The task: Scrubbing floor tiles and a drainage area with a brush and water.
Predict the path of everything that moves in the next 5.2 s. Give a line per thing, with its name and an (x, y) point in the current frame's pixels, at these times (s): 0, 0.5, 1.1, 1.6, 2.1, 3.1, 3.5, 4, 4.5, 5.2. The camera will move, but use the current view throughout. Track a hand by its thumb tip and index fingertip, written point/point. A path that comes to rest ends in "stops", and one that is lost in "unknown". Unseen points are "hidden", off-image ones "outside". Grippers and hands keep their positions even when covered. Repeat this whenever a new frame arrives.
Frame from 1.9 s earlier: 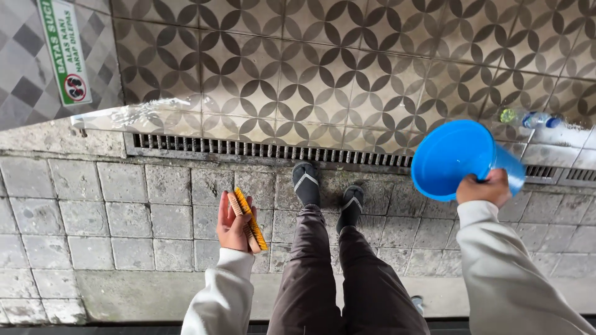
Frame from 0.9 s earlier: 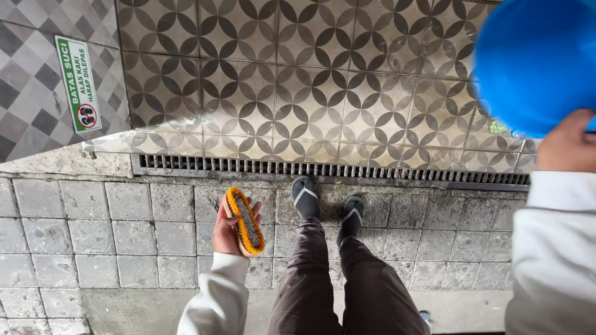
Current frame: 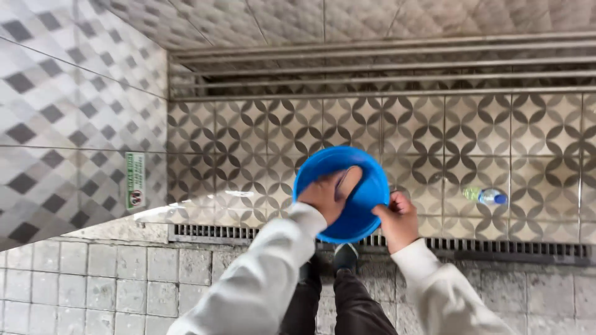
light blue plastic bucket: (342, 194) (358, 85) (332, 14) (342, 58) (360, 69) (300, 247) hidden hidden hidden hidden
hand scrub brush with yellow bristles: (347, 183) (365, 104) (345, 21) (338, 75) (350, 84) hidden hidden hidden hidden hidden
left hand: (337, 195)/(337, 172) outside unknown
right hand: (373, 210)/(381, 210) (396, 108)/(410, 109) (371, 1)/(383, 10) (366, 71)/(375, 68) (378, 103)/(390, 99) (333, 321)/(332, 324) outside outside outside outside

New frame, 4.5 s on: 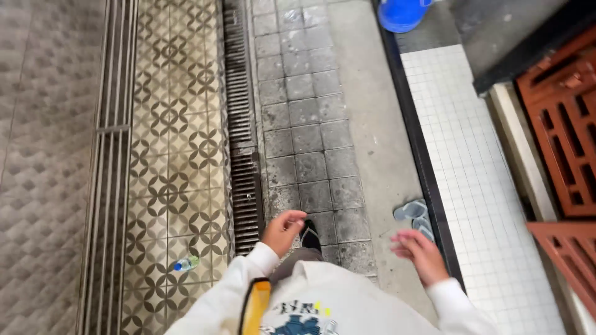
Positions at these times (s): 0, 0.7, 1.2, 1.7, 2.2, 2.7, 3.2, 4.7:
long-handled grey floor brush with white head: hidden outside outside outside outside outside outside (196, 41)
left hand: (300, 226)/(303, 219) (271, 220)/(272, 214) (261, 194)/(260, 189) (263, 129)/(263, 127) (243, 184)/(245, 184) (268, 166)/(263, 162) (256, 203)/(249, 202) (383, 124)/(379, 135)
right hand: (405, 241)/(398, 238) (400, 188)/(394, 191) (386, 139)/(382, 140) (387, 127)/(386, 130) (366, 93)/(363, 104) (333, 106)/(325, 107) (254, 68)/(254, 72) (162, 64)/(176, 71)

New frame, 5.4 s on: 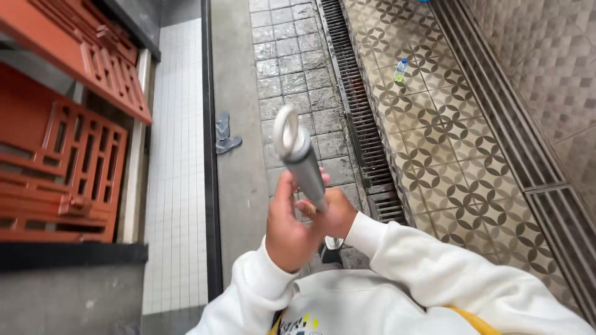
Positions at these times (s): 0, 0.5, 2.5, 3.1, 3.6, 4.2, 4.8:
small clear plastic bottle: (400, 71) (400, 71) outside outside outside outside outside
blue bottle cap: (404, 61) (404, 61) outside outside outside outside outside
long-handled grey floor brush with white head: (319, 200) (178, 154) outside outside outside stops
left hand: (333, 205)/(312, 175) (126, 125)/(141, 127) outside outside outside outside outside
right hand: (302, 204)/(301, 194) (369, 142)/(371, 165) (289, 50)/(302, 51) outside outside outside outside

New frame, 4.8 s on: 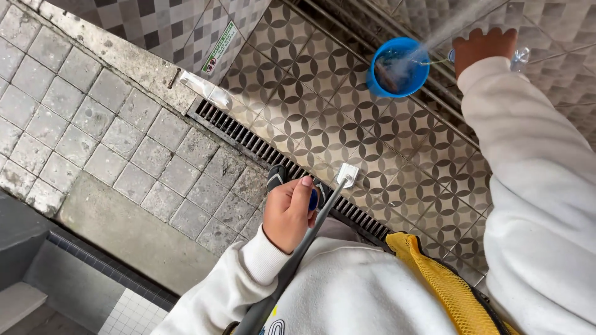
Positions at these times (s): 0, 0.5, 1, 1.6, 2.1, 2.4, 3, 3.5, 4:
small clear plastic bottle: (494, 56) (490, 27) outside (480, 46) (505, 45) (508, 40) (461, 75) (348, 192) (338, 233)
blue bottle cap: (313, 198) (305, 205) (310, 203) (313, 205) (314, 203) (314, 201) (327, 175) (329, 189) (298, 249)
left hand: (307, 179)/(313, 208) (297, 191)/(308, 215) (302, 193)/(309, 217) (305, 195)/(313, 218) (304, 195)/(314, 217) (304, 196)/(314, 212) (330, 191)/(321, 173) (353, 191)/(343, 173) (352, 222)/(358, 207)
right hand: (467, 63)/(464, 40) (476, 33)/(512, 19) (501, 5)/outside (466, 54)/(484, 29) (483, 58)/(483, 45) (484, 54)/(482, 38) (449, 83)/(477, 44) (376, 198)/(365, 168) (391, 221)/(361, 177)

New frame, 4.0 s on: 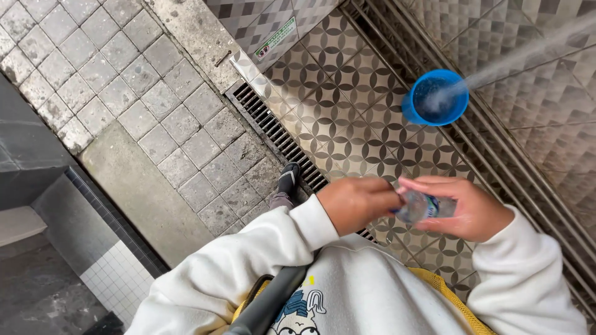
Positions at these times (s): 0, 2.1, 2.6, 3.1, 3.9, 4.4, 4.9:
small clear plastic bottle: (425, 207) (216, 70) (207, 57) (471, 84) stops
blue bottle cap: (396, 204) (217, 69) (207, 55) (478, 74) stops
long-handled grey floor brush with white head: (275, 298) hidden hidden (370, 188) (271, 76) (264, 82) (266, 72)
left hand: (386, 212)/(399, 200) (237, 80)/(230, 70) (234, 71)/(223, 58) (254, 108)/(262, 80) (305, 64)/(308, 65) (322, 52)/(311, 50) (341, 50)/(327, 41)

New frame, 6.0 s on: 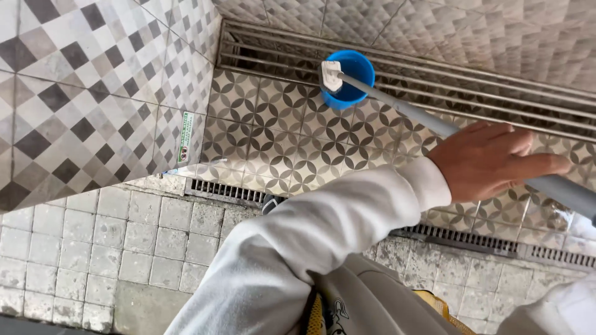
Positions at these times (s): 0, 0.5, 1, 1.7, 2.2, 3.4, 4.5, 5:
long-handled grey floor brush with white head: (447, 132) (461, 153) (476, 177) (444, 202) (369, 197) (362, 224) (380, 224) (386, 217)
left hand: (528, 182)/(573, 173) (488, 177)/(522, 172) (483, 179)/(498, 169) (451, 213)/(464, 210) (348, 198)/(356, 212) (319, 274)/(321, 279) (363, 271)/(366, 266) (367, 253)/(372, 249)

